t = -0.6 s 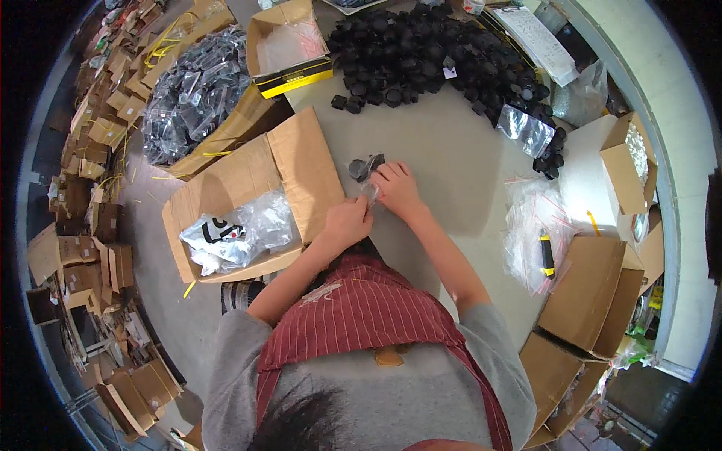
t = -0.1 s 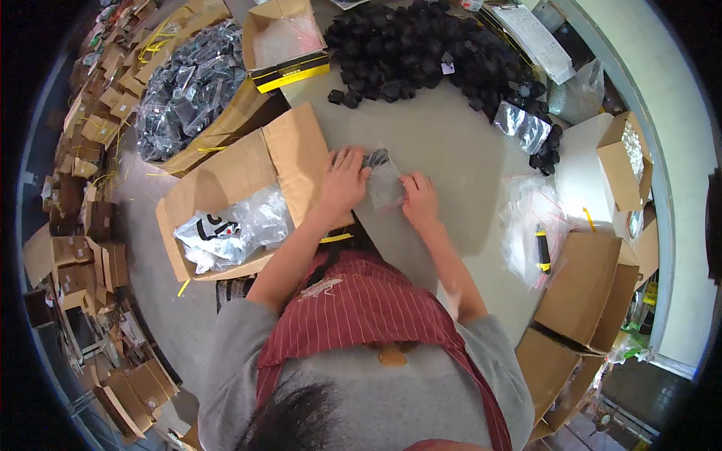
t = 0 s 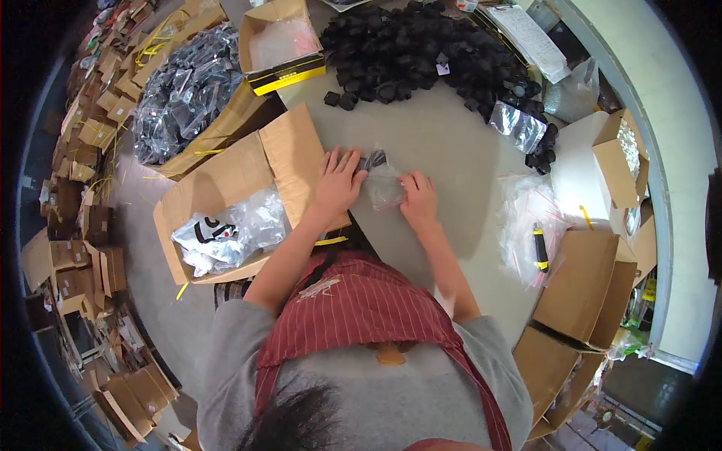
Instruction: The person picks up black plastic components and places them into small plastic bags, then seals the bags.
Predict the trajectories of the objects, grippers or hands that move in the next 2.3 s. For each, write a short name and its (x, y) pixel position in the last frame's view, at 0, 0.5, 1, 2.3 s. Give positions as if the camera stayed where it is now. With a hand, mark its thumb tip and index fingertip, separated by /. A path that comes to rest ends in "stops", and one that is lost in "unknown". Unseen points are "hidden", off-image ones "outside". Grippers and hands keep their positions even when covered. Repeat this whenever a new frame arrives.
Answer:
left hand: (362, 172)/(356, 151) (369, 157)/(363, 155) (378, 172)/(374, 145) (371, 208)/(370, 191)
right hand: (408, 194)/(402, 180) (406, 194)/(401, 180) (405, 187)/(409, 172) (457, 114)/(469, 102)

